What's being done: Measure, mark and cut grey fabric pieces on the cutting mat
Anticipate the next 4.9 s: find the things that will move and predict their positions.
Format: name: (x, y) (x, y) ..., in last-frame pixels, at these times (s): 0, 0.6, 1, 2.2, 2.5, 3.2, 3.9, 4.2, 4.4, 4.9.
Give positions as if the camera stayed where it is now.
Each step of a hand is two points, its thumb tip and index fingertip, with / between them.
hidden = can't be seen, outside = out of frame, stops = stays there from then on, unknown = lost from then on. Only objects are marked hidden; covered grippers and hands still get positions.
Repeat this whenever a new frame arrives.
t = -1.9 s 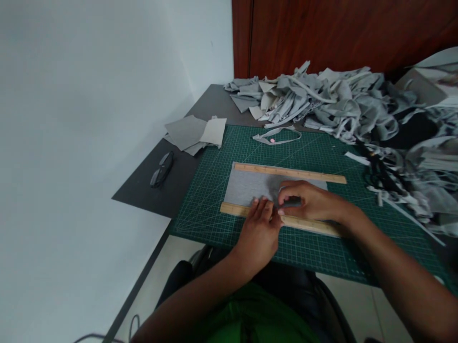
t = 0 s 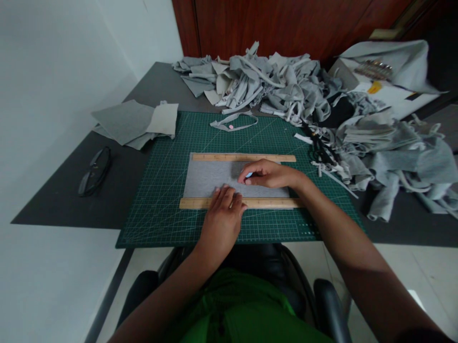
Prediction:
light blue tailor's chalk: (248, 176) (248, 176) (248, 177) (247, 180) (246, 182) (240, 180) hidden hidden hidden hidden
left hand: (244, 207)/(243, 198) (245, 207)/(243, 197) (242, 206)/(242, 197) (235, 213)/(237, 208) (238, 214)/(237, 215) (237, 213)/(237, 214) (233, 207)/(235, 213) (227, 199)/(211, 179) (226, 200)/(198, 173) (241, 204)/(227, 181)
right hand: (245, 185)/(239, 186) (245, 186)/(239, 185) (245, 186)/(238, 185) (240, 188)/(237, 189) (239, 191)/(237, 190) (238, 180)/(233, 183) (247, 205)/(248, 207) stops

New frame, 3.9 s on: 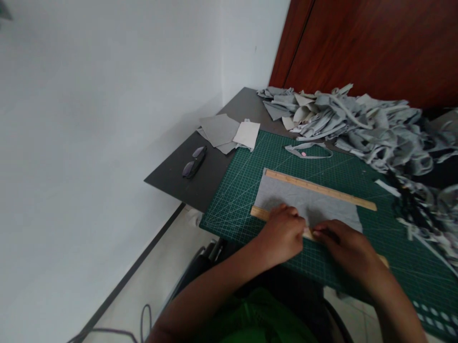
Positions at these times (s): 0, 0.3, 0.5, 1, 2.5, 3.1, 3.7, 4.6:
left hand: (301, 228)/(300, 233) (297, 217)/(283, 193) (294, 218)/(269, 183) (314, 228)/(302, 200) (309, 236)/(305, 234) (314, 238)/(305, 235) (314, 236)/(305, 235) (318, 239)/(304, 233)
right hand: (315, 231)/(313, 233) (314, 231)/(314, 235) (315, 231)/(313, 235) (317, 231)/(314, 234) (330, 241)/(327, 242) (326, 241)/(324, 241) (325, 239)/(320, 241) (322, 236)/(316, 240)

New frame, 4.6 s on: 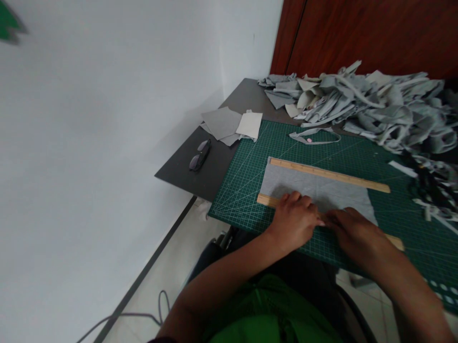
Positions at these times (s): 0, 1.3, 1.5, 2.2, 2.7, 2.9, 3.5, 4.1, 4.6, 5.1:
light blue tailor's chalk: hidden hidden hidden hidden hidden hidden (411, 235) (413, 236) (416, 217) (341, 209)
wooden ruler: (323, 220) (320, 218) (318, 217) (317, 216) (316, 214) (315, 214) (316, 212) (316, 212) (320, 212) (320, 213)
left hand: (325, 222)/(310, 217) (316, 216)/(314, 211) (309, 202)/(316, 195) (304, 204)/(309, 209) (297, 203)/(312, 209) (302, 204)/(311, 212) (300, 203)/(313, 211) (300, 203)/(314, 209) (299, 203)/(311, 210) (298, 208)/(308, 213)
right hand: (329, 220)/(323, 224) (355, 226)/(353, 225) (373, 229)/(376, 229) (373, 234)/(378, 235) (390, 239)/(386, 239) (391, 238)/(387, 238) (404, 243)/(394, 237) (402, 243)/(394, 235) (410, 220)/(395, 212) (337, 210)/(333, 215)

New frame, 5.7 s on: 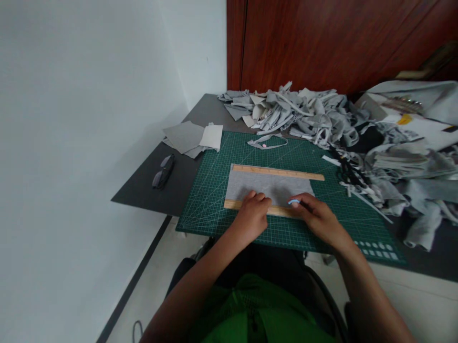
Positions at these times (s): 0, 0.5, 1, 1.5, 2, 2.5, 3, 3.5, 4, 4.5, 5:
light blue tailor's chalk: (293, 202) (331, 214) (320, 220) (323, 220) (317, 220) (303, 217) (316, 217) (300, 219) (307, 218) (326, 220) (319, 221)
right hand: (291, 203)/(287, 204) (334, 218)/(328, 215) (328, 225)/(318, 221) (335, 228)/(321, 223) (321, 224)/(310, 219) (308, 220)/(300, 217) (319, 219)/(315, 218) (305, 221)/(297, 219) (320, 226)/(305, 221) (340, 229)/(325, 224) (330, 227)/(316, 222)

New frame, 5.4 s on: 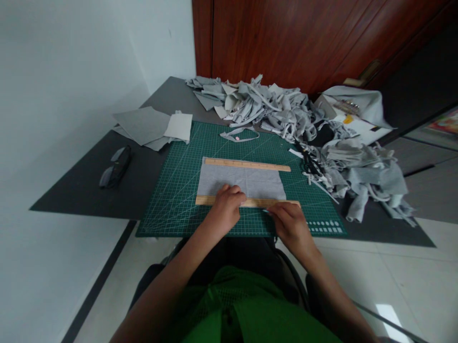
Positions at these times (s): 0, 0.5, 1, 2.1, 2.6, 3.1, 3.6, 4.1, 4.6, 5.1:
light blue tailor's chalk: (266, 212) (243, 208) hidden (275, 208) (261, 209) (246, 208) (276, 208) (265, 208) (266, 209) (257, 208)
left hand: (234, 202)/(243, 209) (231, 203)/(247, 206) (237, 197)/(248, 203) (233, 200)/(248, 201) (234, 199)/(248, 200) (233, 201)/(249, 201) (233, 200)/(249, 203) (236, 199)/(249, 202) (243, 196)/(248, 202) (230, 181)/(241, 186)
right hand: (274, 214)/(266, 212) (254, 212)/(240, 209) (248, 212)/(234, 208) (286, 215)/(273, 212) (271, 214)/(260, 212) (257, 212)/(245, 211) (287, 216)/(274, 213) (274, 213)/(264, 212) (272, 212)/(264, 209) (260, 211)/(256, 209)

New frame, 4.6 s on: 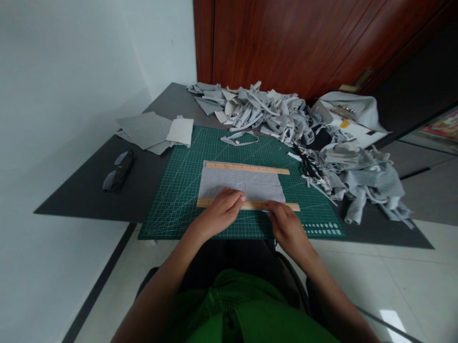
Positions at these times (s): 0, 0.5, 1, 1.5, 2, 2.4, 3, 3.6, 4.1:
light blue tailor's chalk: (266, 212) (257, 211) (257, 211) (216, 211) (214, 210) (216, 211) (216, 210) (220, 211) (237, 211)
left hand: (243, 199)/(248, 205) (230, 184)/(242, 188) (217, 199)/(223, 204) (214, 199)/(219, 206) (214, 200)/(217, 207) (215, 201)/(218, 209) (214, 201)/(216, 209) (216, 201)/(218, 210) (217, 200)/(222, 208)
right hand: (272, 214)/(264, 211) (260, 213)/(256, 212) (261, 212)/(256, 210) (222, 212)/(214, 212) (224, 214)/(213, 216) (223, 215)/(216, 217) (227, 215)/(215, 218) (227, 216)/(221, 220) (248, 216)/(237, 218)

